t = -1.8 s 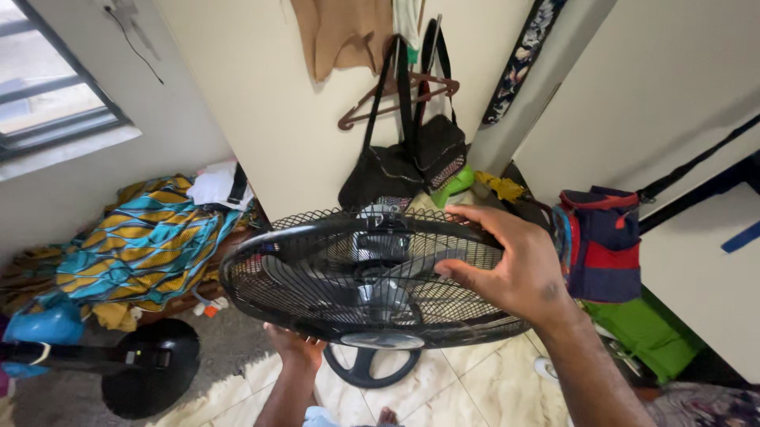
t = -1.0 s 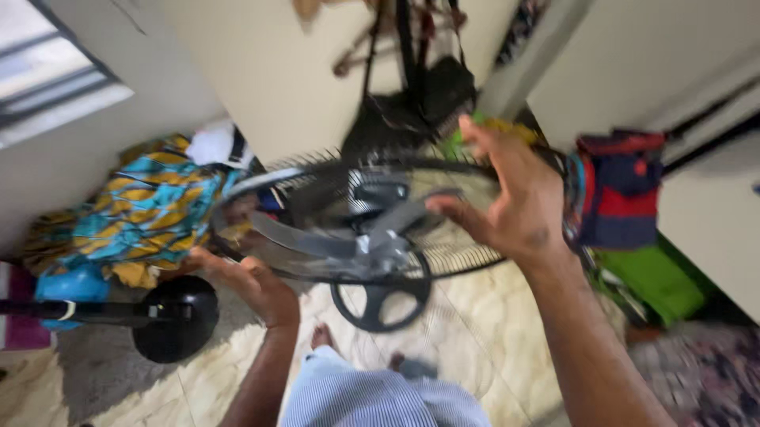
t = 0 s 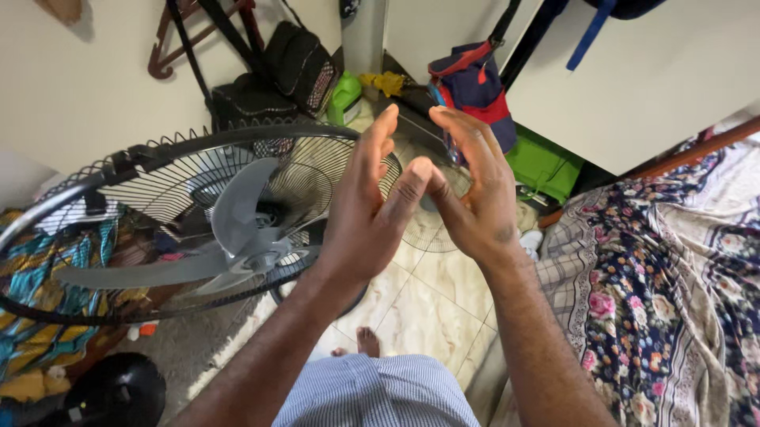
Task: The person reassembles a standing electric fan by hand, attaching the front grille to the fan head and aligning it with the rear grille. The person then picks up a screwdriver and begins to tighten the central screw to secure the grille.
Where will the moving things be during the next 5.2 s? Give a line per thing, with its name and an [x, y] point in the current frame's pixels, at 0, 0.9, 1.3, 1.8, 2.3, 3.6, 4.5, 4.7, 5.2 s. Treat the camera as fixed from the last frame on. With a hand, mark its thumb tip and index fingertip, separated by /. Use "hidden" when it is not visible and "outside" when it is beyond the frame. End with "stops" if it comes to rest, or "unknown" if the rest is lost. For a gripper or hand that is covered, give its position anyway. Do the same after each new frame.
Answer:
black wire front fan grille: [430, 209] [430, 209] [430, 209] [430, 209] [430, 209] [484, 176] [609, 162] outside [465, 204]
left hand: [424, 169]/[387, 107] [409, 128]/[397, 84] [482, 107]/[462, 71] [581, 62]/[555, 48] [553, 96]/[546, 96] [486, 151]/[474, 152] [459, 171]/[435, 164] [432, 174]/[389, 168] [260, 294]/[264, 271]
right hand: [414, 166]/[439, 114] [439, 156]/[453, 123] [503, 148]/[513, 117] [603, 90]/[596, 69] [595, 93]/[580, 93] [489, 186]/[498, 194] [668, 141]/[684, 126] [730, 99]/[742, 79] [662, 118]/[651, 81]

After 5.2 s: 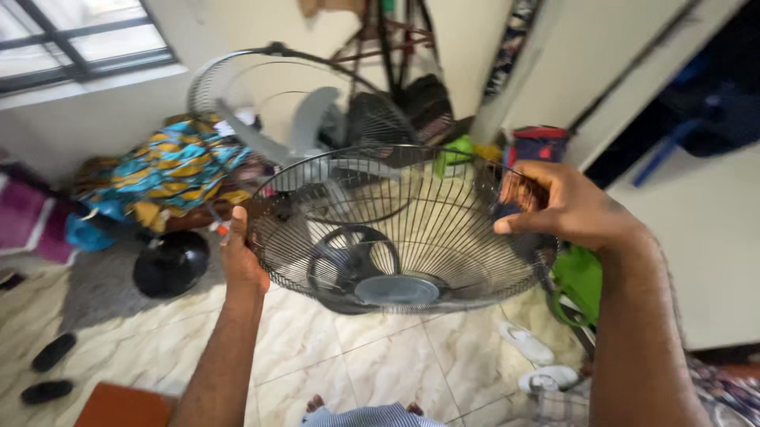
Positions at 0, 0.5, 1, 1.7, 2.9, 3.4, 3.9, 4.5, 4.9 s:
black wire front fan grille: [398, 237] [370, 264] [381, 271] [384, 264] [346, 256] [339, 251] [341, 248] [339, 231] [309, 228]
standing fan with grey blades: [318, 148] [318, 148] [318, 148] [318, 148] [277, 160] [264, 160] [259, 153] [232, 125] [231, 130]
left hand: [237, 216]/[253, 209] [195, 235]/[214, 235] [227, 237]/[244, 236] [216, 194]/[199, 187] [186, 121]/[169, 98] [238, 100]/[226, 79] [231, 89]/[221, 68] [257, 158]/[246, 164] [268, 135]/[261, 122]
right hand: [496, 226]/[512, 202] [339, 239]/[368, 211] [319, 244]/[354, 228] [350, 231]/[377, 220] [247, 201]/[285, 199] [255, 203]/[289, 196] [270, 201]/[303, 191] [296, 170]/[315, 170] [342, 133]/[355, 121]

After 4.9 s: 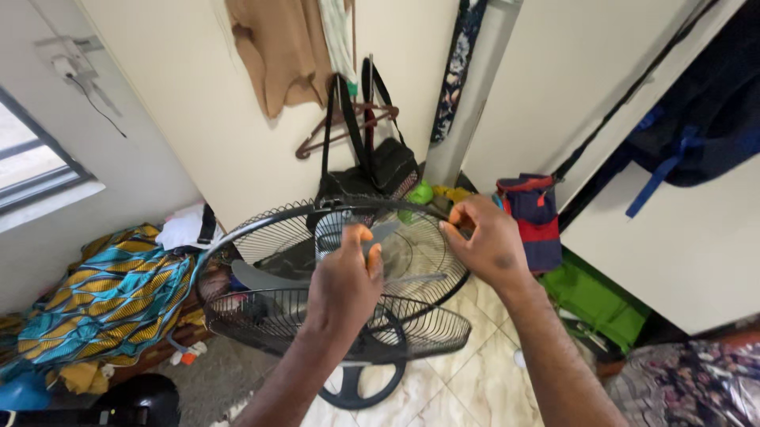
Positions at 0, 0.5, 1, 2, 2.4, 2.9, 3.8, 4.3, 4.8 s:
black wire front fan grille: [356, 329] [394, 327] [391, 323] [397, 336] [394, 343] [374, 357] [370, 332] [364, 332] [360, 335]
standing fan with grey blades: [332, 255] [332, 271] [342, 265] [346, 265] [341, 273] stops
left hand: [379, 250]/[365, 238] [398, 223]/[363, 226] [407, 230]/[368, 222] [420, 264]/[369, 214] [407, 265]/[370, 228] [355, 262]/[334, 250] [228, 288]/[245, 300] [308, 348]/[323, 346] [293, 357]/[318, 339]
right hand: [444, 228]/[456, 213] [449, 230]/[454, 220] [447, 234]/[454, 225] [464, 243]/[471, 238] [460, 262]/[488, 247] [428, 337]/[459, 330] [427, 332]/[474, 309] stops

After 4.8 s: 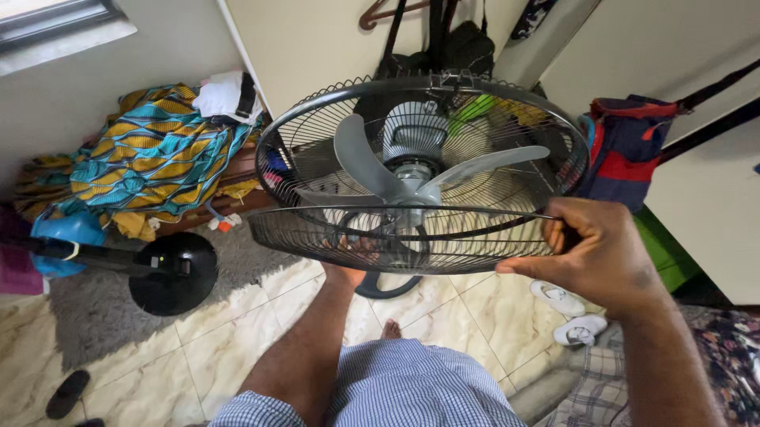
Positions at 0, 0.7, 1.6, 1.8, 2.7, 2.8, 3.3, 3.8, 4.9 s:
black wire front fan grille: [401, 242] [395, 238] [402, 220] [403, 219] [402, 219] [402, 217] [409, 209] stops
left hand: [322, 242]/[349, 230] [319, 236]/[344, 227] [321, 225]/[349, 209] [318, 227]/[349, 210] [316, 228]/[340, 209] [315, 229]/[338, 210] [325, 221]/[345, 205] [323, 228]/[346, 210] [319, 228]/[344, 210]
right hand: [505, 270]/[567, 256] [493, 269]/[552, 252] [486, 225]/[549, 164] [480, 219]/[542, 163] [480, 207]/[523, 111] [482, 203]/[519, 113] [477, 169]/[509, 96] [485, 170]/[495, 107] [534, 202]/[602, 122]

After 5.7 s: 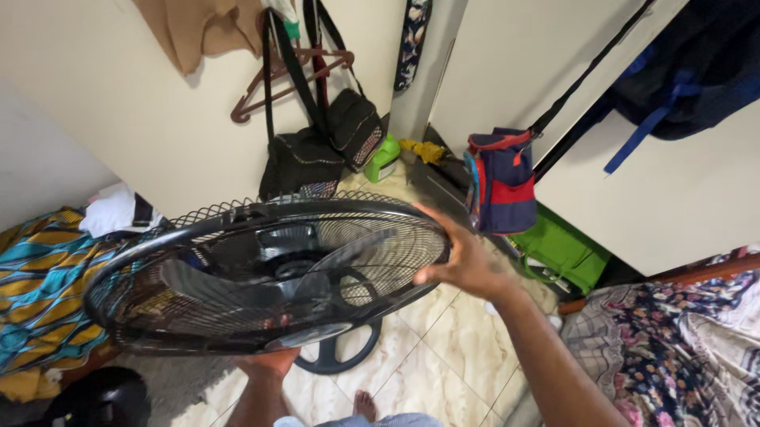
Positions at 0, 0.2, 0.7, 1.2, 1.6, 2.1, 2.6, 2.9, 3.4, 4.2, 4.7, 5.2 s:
black wire front fan grille: [279, 297] [288, 297] [292, 326] [337, 274] [357, 268] [361, 276] [348, 298] [348, 310] [346, 317] [332, 310] [322, 307] [318, 310]
standing fan with grey blades: [291, 267] [303, 276] stops
left hand: [231, 333]/[262, 317] [236, 337]/[263, 316] [256, 330]/[281, 304] [249, 328]/[258, 321] [205, 336]/[187, 322] [214, 331]/[203, 323] [173, 340]/[182, 333] [155, 347]/[173, 324] [157, 347]/[173, 324] [148, 343]/[167, 320] [136, 341]/[160, 311] [127, 351]/[151, 311]
right hand: [416, 282]/[421, 208] [410, 300]/[445, 200] [394, 336]/[410, 279] [469, 263]/[510, 246] [486, 232]/[483, 208] [480, 252]/[481, 237] [476, 275]/[468, 242] [477, 290]/[465, 250] [474, 305]/[460, 263] [461, 300]/[450, 261] [450, 302]/[477, 250] [439, 290]/[477, 246]

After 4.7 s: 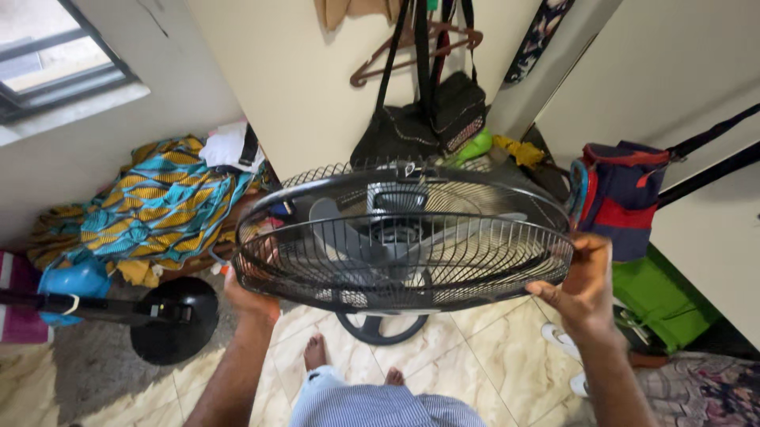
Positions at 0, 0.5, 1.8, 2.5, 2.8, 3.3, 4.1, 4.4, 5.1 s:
black wire front fan grille: [398, 267] [392, 269] [392, 261] [383, 259] [383, 259] [406, 260] [399, 259] [399, 257] [408, 263]
standing fan with grey blades: [395, 231] [397, 233] [413, 228] [406, 228] [402, 228] [408, 231] stops
left hand: [234, 259]/[255, 239] [227, 265]/[247, 238] [240, 246]/[260, 225] [231, 250]/[254, 224] [226, 256]/[245, 231] [239, 262]/[263, 246] [245, 258]/[264, 239] [243, 255]/[263, 236] [251, 258]/[268, 246]
right hand: [531, 289]/[571, 244] [519, 275]/[571, 241] [555, 229]/[534, 206] [547, 233]/[530, 211] [555, 231]/[534, 209] [560, 233]/[565, 194] [471, 235]/[511, 164] [468, 234]/[507, 168] [470, 233]/[492, 164]

